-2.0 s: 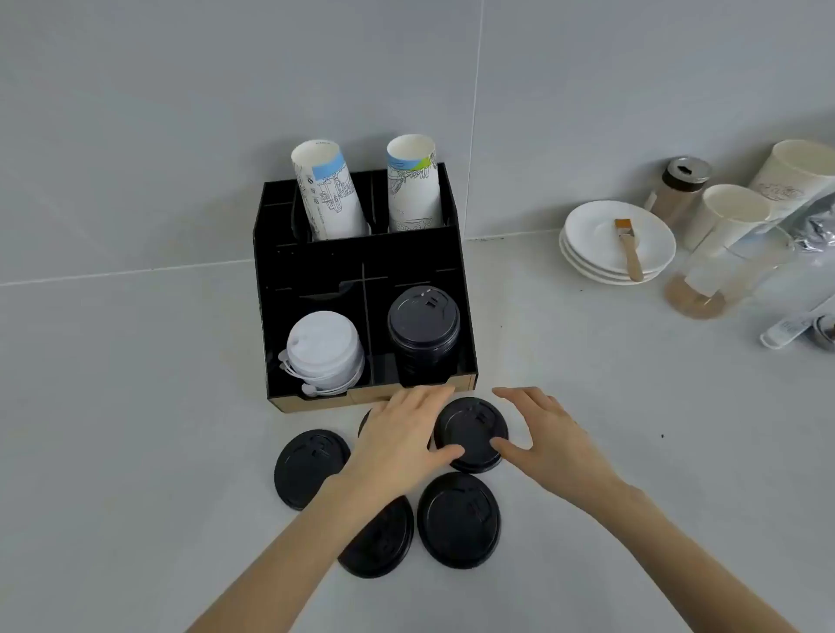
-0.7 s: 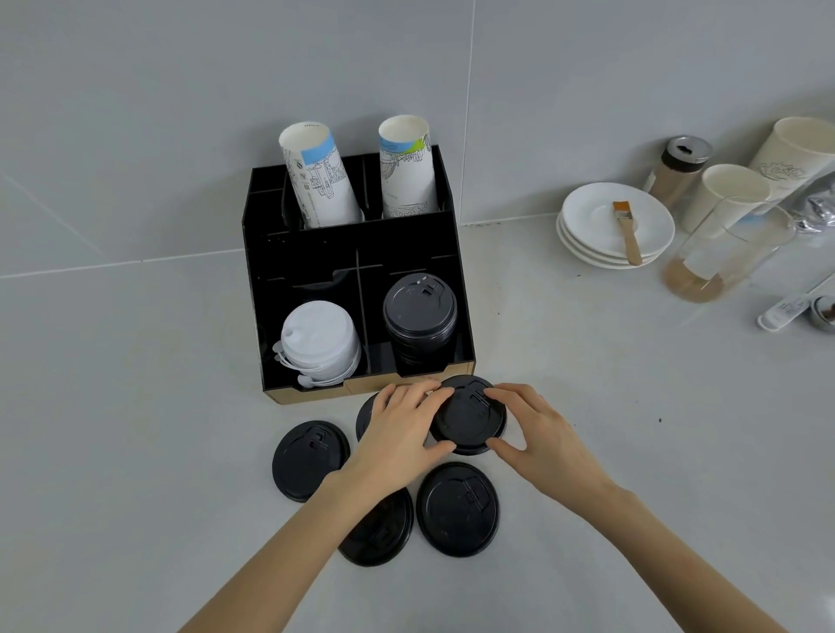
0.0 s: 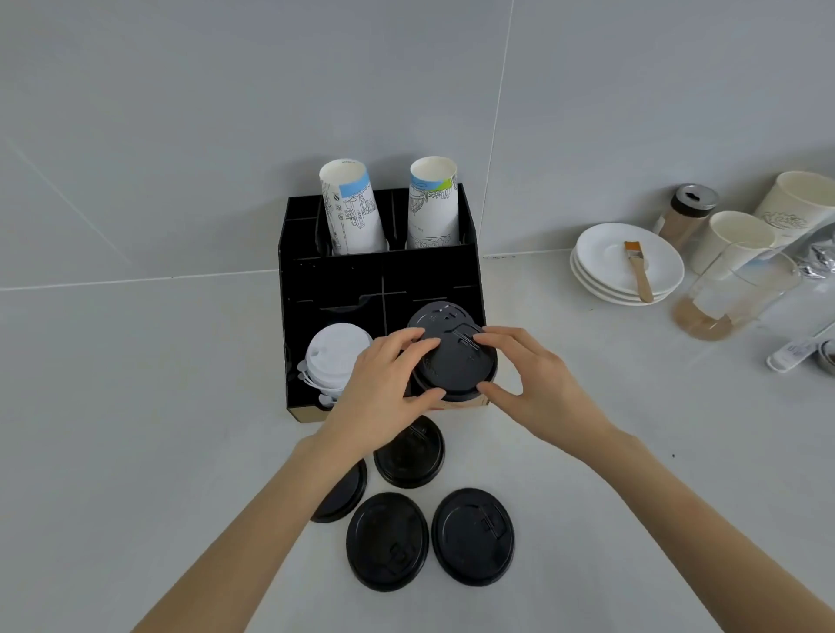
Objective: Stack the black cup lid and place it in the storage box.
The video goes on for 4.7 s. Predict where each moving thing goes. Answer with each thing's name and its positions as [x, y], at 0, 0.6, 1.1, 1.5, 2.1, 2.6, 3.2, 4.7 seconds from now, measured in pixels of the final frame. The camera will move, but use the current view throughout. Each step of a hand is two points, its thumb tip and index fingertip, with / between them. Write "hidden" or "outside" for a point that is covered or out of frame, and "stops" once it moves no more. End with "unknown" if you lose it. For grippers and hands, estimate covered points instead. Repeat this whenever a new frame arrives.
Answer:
black cup lid: [455, 360] [439, 322] [441, 329] [441, 328] [439, 330] [439, 330] [439, 330] hidden
black cup lid: [410, 452] [410, 452] [410, 452] [410, 452] [410, 452] [405, 446] [408, 443] [441, 324]
left hand: [445, 387]/[436, 333] [427, 347]/[419, 305] [430, 352]/[424, 313] [421, 357]/[418, 318] [385, 452]/[379, 418] [391, 470]/[383, 426] [395, 462]/[388, 420] [426, 347]/[416, 310]
right hand: [479, 382]/[472, 334] [460, 337]/[451, 304] [464, 345]/[457, 313] [466, 343]/[461, 307] [436, 449]/[428, 410] [431, 465]/[424, 420] [432, 461]/[427, 419] [465, 348]/[461, 313]

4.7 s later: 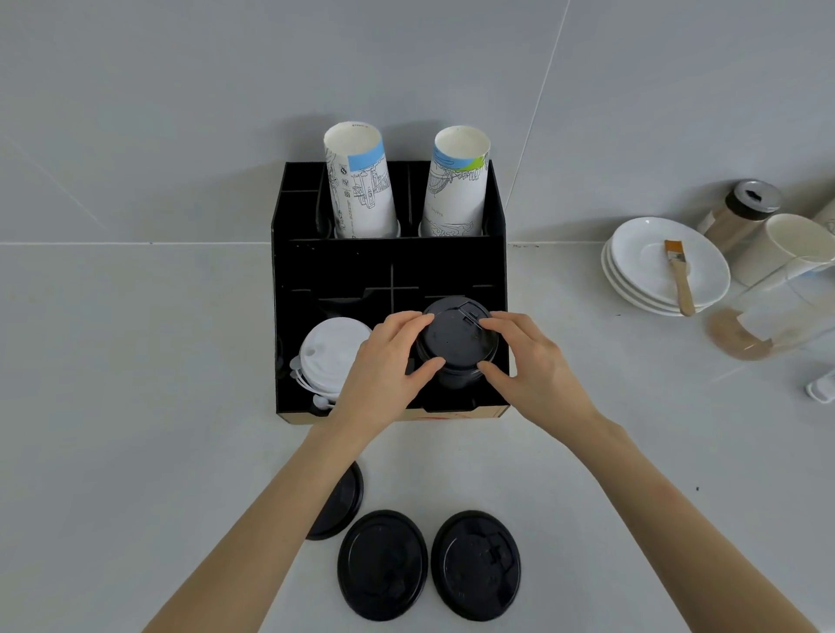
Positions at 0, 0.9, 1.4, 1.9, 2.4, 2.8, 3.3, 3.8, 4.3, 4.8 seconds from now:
black cup lid: [475, 564] [475, 564] [475, 564] [476, 568] [477, 570] [476, 548] [478, 464] [475, 371] [457, 329] [459, 333]
left hand: [440, 357]/[430, 312] [428, 371]/[420, 323] [442, 487]/[441, 431] [469, 590]/[467, 509] [469, 599]/[471, 518] [472, 577]/[466, 496] [475, 502]/[461, 422] [472, 401]/[451, 331] [453, 357]/[432, 300] [454, 359]/[435, 307]
right hand: [484, 361]/[481, 319] [481, 368]/[485, 317] [499, 484]/[498, 428] [493, 595]/[496, 518] [491, 604]/[491, 522] [500, 580]/[494, 508] [510, 500]/[503, 437] [506, 395]/[498, 346] [484, 352]/[475, 309] [480, 358]/[476, 316]

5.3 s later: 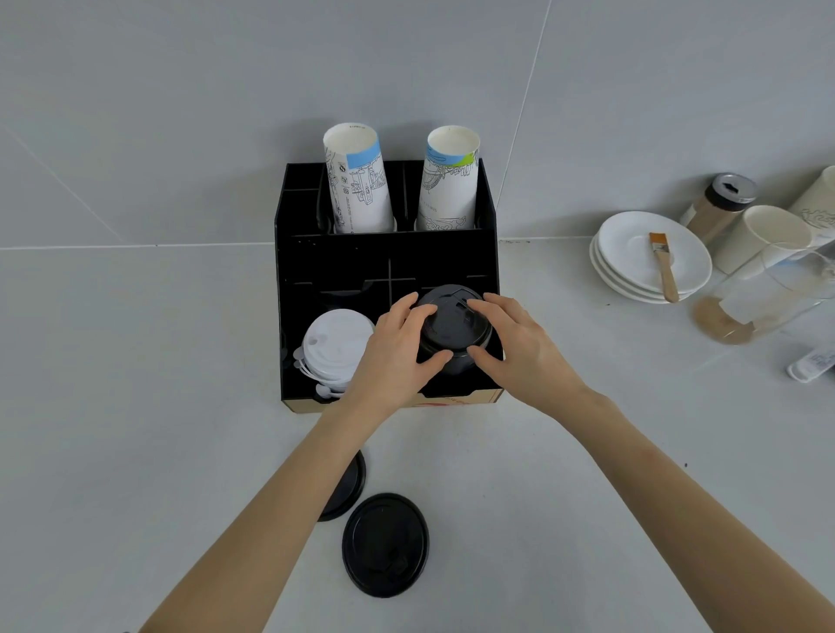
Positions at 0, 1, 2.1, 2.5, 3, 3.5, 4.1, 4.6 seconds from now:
black cup lid: [385, 544] [385, 544] [398, 544] [415, 525] [418, 514] [426, 477] [453, 377] [460, 322]
left hand: [448, 348]/[433, 300] [363, 503]/[348, 445] [387, 576]/[379, 503] [413, 550]/[395, 475] [406, 526]/[399, 461] [419, 493]/[408, 432] [458, 399]/[426, 337] [466, 349]/[429, 296]
right hand: [471, 344]/[470, 298] [416, 504]/[406, 447] [425, 536]/[414, 486] [427, 549]/[428, 486] [436, 536]/[431, 485] [452, 497]/[441, 448] [470, 402]/[464, 344] [479, 344]/[462, 288]

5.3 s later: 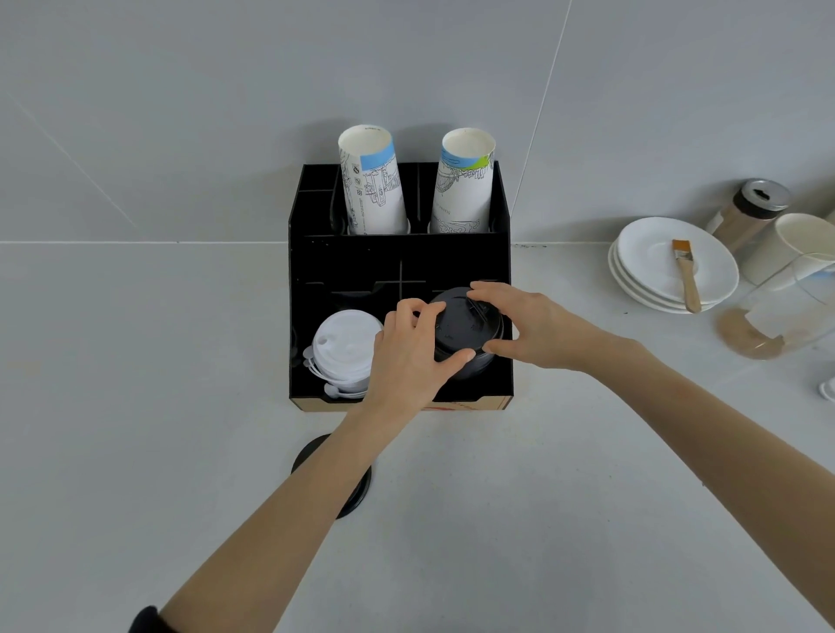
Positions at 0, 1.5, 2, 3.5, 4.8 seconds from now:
black cup lid: [333, 476] [323, 481] [328, 477] [445, 364] [462, 320]
left hand: [469, 348]/[438, 301] [312, 485]/[297, 436] [320, 502]/[301, 444] [448, 396]/[419, 337] [455, 343]/[436, 295]
right hand: [482, 340]/[467, 287] [355, 481]/[346, 430] [349, 490]/[344, 437] [459, 399]/[463, 341] [472, 344]/[476, 301]

